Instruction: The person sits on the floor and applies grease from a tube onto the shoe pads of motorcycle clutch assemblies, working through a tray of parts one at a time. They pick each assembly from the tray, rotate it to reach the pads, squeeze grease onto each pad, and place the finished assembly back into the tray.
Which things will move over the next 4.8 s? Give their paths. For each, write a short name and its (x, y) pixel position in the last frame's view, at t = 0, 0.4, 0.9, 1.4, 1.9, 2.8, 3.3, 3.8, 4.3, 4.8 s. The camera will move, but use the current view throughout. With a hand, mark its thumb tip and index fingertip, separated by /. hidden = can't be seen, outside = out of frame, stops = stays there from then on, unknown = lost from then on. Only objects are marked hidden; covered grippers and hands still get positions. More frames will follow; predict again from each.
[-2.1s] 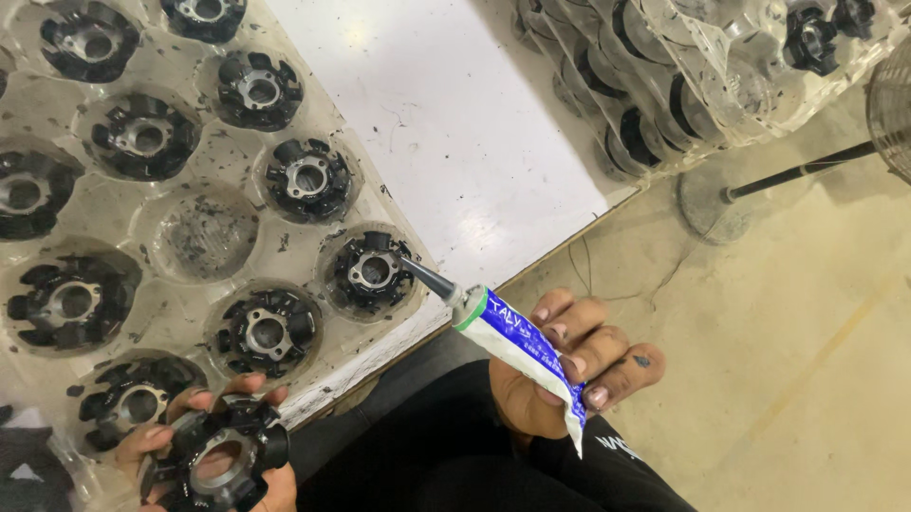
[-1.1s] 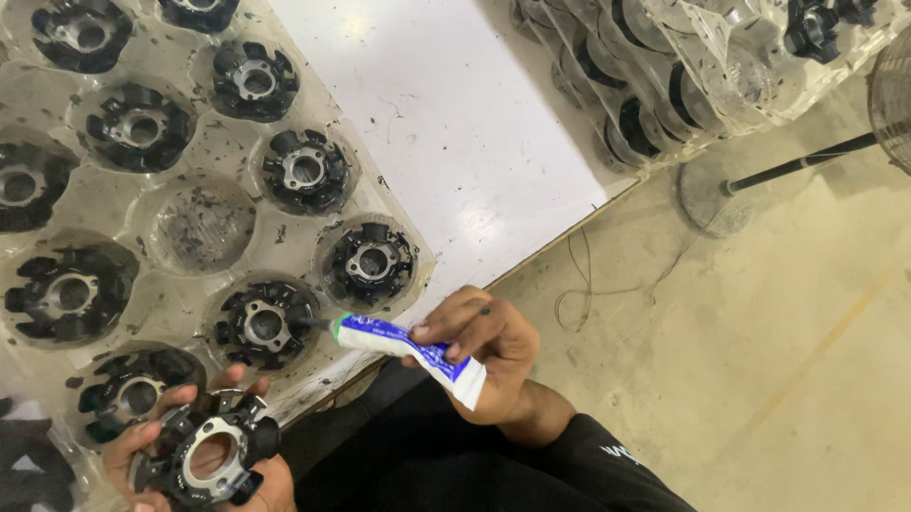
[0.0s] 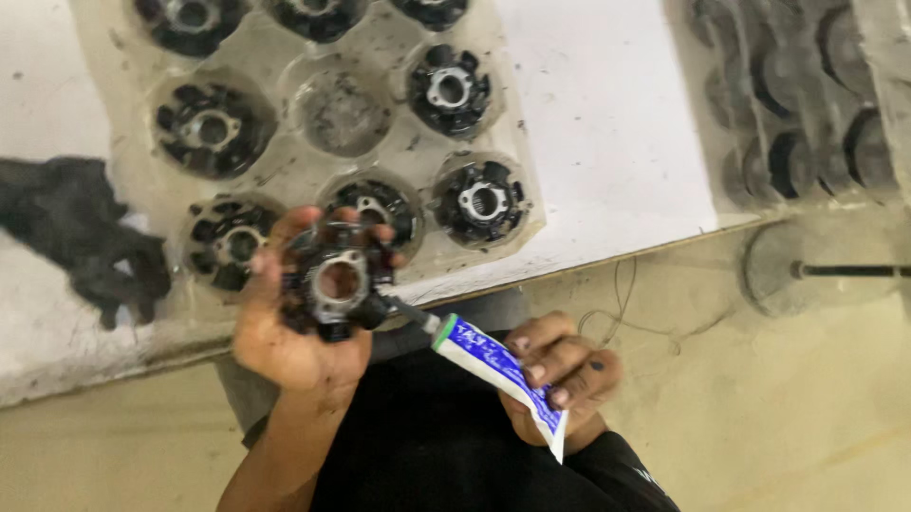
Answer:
blue and white grease tube: (494, 366) (515, 382) (504, 369) (513, 368) (532, 357) (544, 327) (543, 302) (481, 312) (503, 294) (527, 294)
black clutch assembly with metal hub: (339, 280) (348, 296) (349, 298) (353, 297) (358, 288) (354, 244) (354, 109) (340, 111) stops
black clutch assembly with metal hub: (370, 210) (370, 210) (370, 210) (370, 210) (370, 210) (370, 210) (370, 210) (370, 210) (357, 230) (330, 295)
left hand: (251, 271)/(312, 222) (334, 310)/(368, 271) (344, 312)/(376, 274) (333, 302)/(370, 266) (302, 285)/(347, 233) (287, 215)/(342, 180) (339, 89)/(342, 84) (371, 267)/(346, 234) (387, 281)/(353, 239) (313, 354)/(256, 267)
right hand: (514, 396)/(555, 390) (563, 421)/(587, 410) (534, 403)/(576, 402) (539, 405)/(586, 406) (573, 396)/(604, 397) (581, 354)/(618, 360) (581, 301)/(616, 295) (512, 296)/(532, 284) (533, 284)/(553, 285) (554, 305)/(589, 317)

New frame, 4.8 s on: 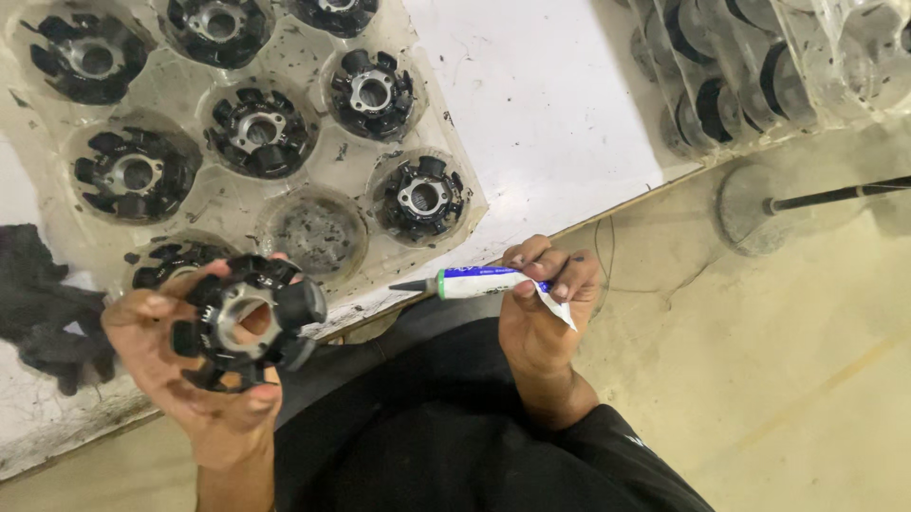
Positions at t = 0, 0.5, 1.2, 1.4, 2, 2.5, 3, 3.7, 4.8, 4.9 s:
blue and white grease tube: (487, 282) (443, 302) (416, 327) (424, 316) (466, 348) (444, 363) (449, 365) (490, 357) (480, 375) (481, 375)
black clutch assembly with metal hub: (248, 321) (223, 325) (230, 348) (244, 345) (293, 313) (312, 319) (317, 316) (294, 322) (303, 355) (303, 355)
left hand: (261, 383)/(188, 305) (167, 369)/(176, 297) (186, 370)/(174, 312) (199, 370)/(192, 307) (238, 323)/(284, 260) (260, 319)/(314, 263) (262, 317)/(316, 262) (258, 340)/(280, 263) (330, 381)/(303, 307) (327, 378)/(302, 307)
right hand: (514, 287)/(552, 293) (457, 293)/(491, 287) (414, 300)/(414, 292) (419, 303)/(434, 297) (493, 383)/(533, 371) (462, 408)/(509, 409) (469, 412)/(523, 410) (534, 385)/(565, 361) (533, 405)/(555, 390) (530, 409)/(557, 392)

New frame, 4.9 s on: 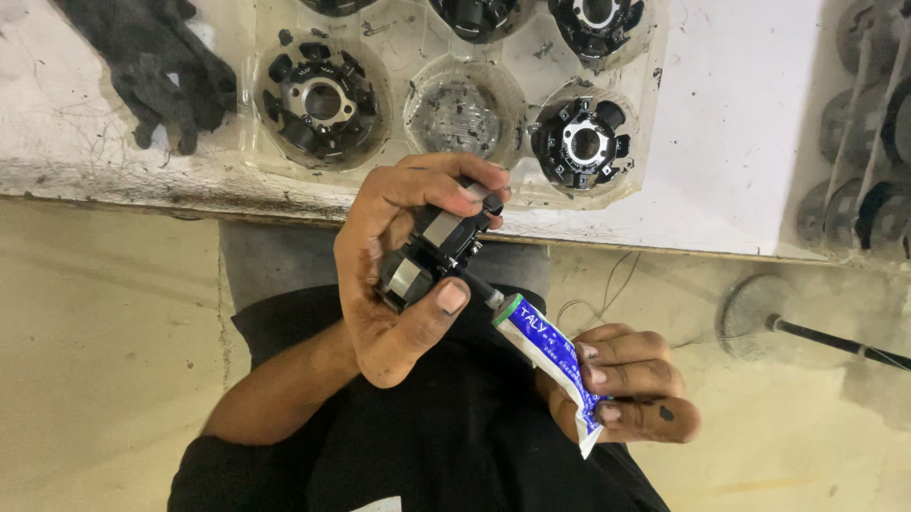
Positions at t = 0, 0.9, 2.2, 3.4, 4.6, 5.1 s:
blue and white grease tube: (545, 348) (582, 342) (659, 298) (554, 341) (600, 332) (555, 340)
black clutch assembly with metal hub: (437, 246) (416, 183) (466, 120) stops
black clutch assembly with metal hub: (585, 144) (585, 144) (525, 228) (457, 223) (447, 216) (455, 223)
left hand: (461, 283)/(460, 197) (353, 168)/(405, 123) (529, 284)/(520, 206) (443, 245)/(480, 199) (384, 195)/(448, 156) (399, 191)/(467, 171)
right hand: (589, 405)/(614, 401) (641, 390)/(662, 380) (699, 343)/(728, 323) (582, 387)/(635, 405) (640, 380)/(673, 377) (591, 403)/(613, 401)

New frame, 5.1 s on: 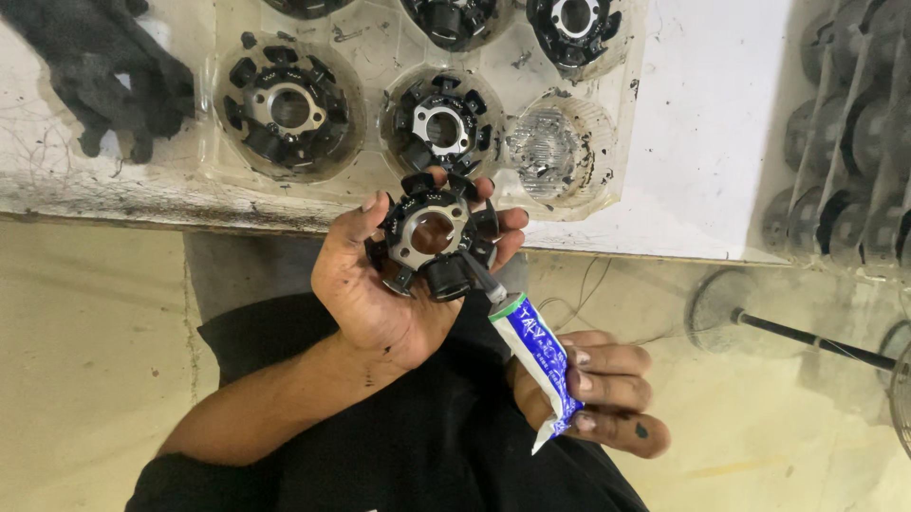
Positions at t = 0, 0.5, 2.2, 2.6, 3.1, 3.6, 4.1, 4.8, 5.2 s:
blue and white grease tube: (534, 348) (534, 351) (631, 272) (610, 313) (549, 347) (559, 357) (560, 363) (560, 354) (565, 334)
black clutch assembly with metal hub: (431, 233) (433, 233) (557, 152) stops
black clutch assembly with metal hub: (574, 18) (574, 18) (581, 40) (524, 206) (436, 230) (449, 250) (455, 244) (451, 239) (445, 231)
left hand: (372, 200)/(444, 179) (375, 198)/(444, 180) (609, 74)/(593, 9) (500, 261)/(497, 103) (423, 255)/(445, 181) (458, 296)/(480, 206) (465, 276)/(487, 203) (441, 254)/(466, 191) (395, 222)/(442, 171)
right hand: (570, 412)/(591, 409) (574, 422)/(590, 418) (675, 301)/(681, 291) (657, 361)/(671, 363) (591, 416)/(632, 419) (598, 432)/(642, 444) (588, 433)/(638, 455) (593, 422)/(642, 443) (602, 393)/(654, 413)

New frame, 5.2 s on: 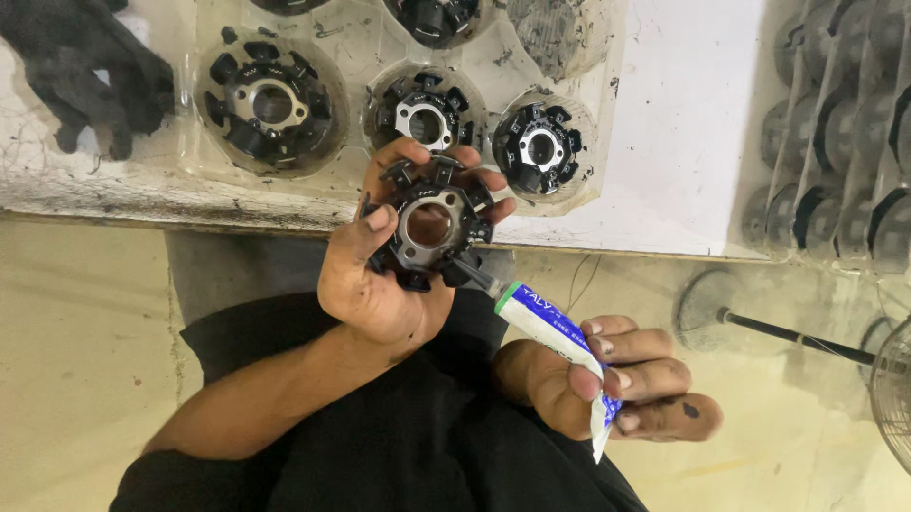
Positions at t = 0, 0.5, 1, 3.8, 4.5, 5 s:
blue and white grease tube: (551, 330) (609, 322) (532, 360) (582, 232) (513, 335) (523, 342)
black clutch assembly with metal hub: (428, 225) (425, 223) (419, 226) (555, 15) stops
black clutch assembly with metal hub: hidden hidden hidden hidden (350, 239) (389, 266)
left hand: (378, 217)/(425, 166) (366, 209)/(426, 155) (362, 201)/(431, 163) outside (341, 273)/(362, 188) (411, 309)/(428, 217)
right hand: (588, 388)/(640, 407) (663, 368)/(693, 340) (545, 405)/(581, 411) (627, 255)/(625, 240) (548, 394)/(591, 384) (553, 404)/(594, 404)

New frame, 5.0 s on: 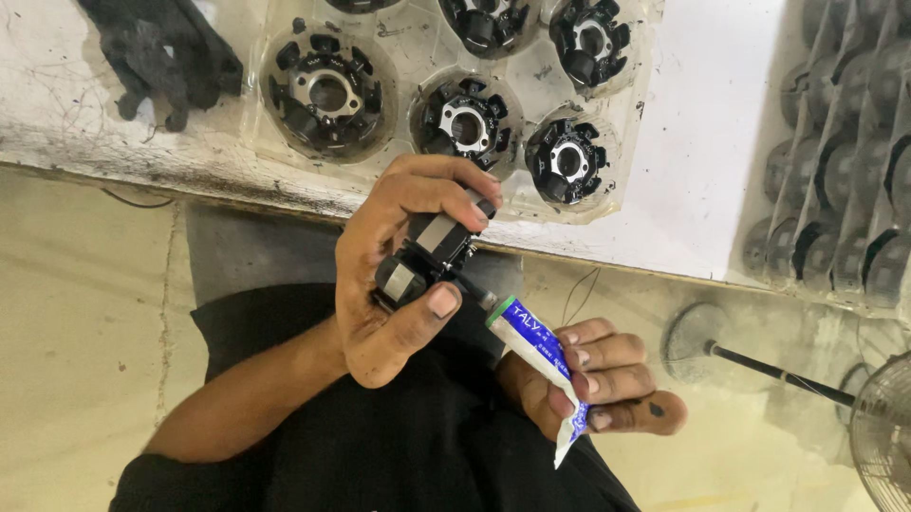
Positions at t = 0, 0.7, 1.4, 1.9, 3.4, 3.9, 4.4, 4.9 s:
blue and white grease tube: (535, 346) (541, 356) (551, 331) (527, 343) (536, 299) (538, 299) (563, 271) (551, 336)
black clutch assembly with metal hub: (431, 253) (432, 242) (418, 230) (422, 233) hidden hidden hidden hidden
black clutch assembly with metal hub: hidden hidden hidden hidden hidden hidden outside (461, 236)
left hand: (452, 294)/(470, 211) (431, 269)/(448, 210) (373, 222)/(421, 165) (378, 216)/(429, 170) unknown
right hand: (563, 406)/(600, 410) (567, 408)/(609, 424) (582, 370)/(615, 369) (539, 385)/(577, 399) (558, 310)/(599, 334) (571, 320)/(593, 330) (612, 304)/(611, 299) (586, 399)/(619, 397)

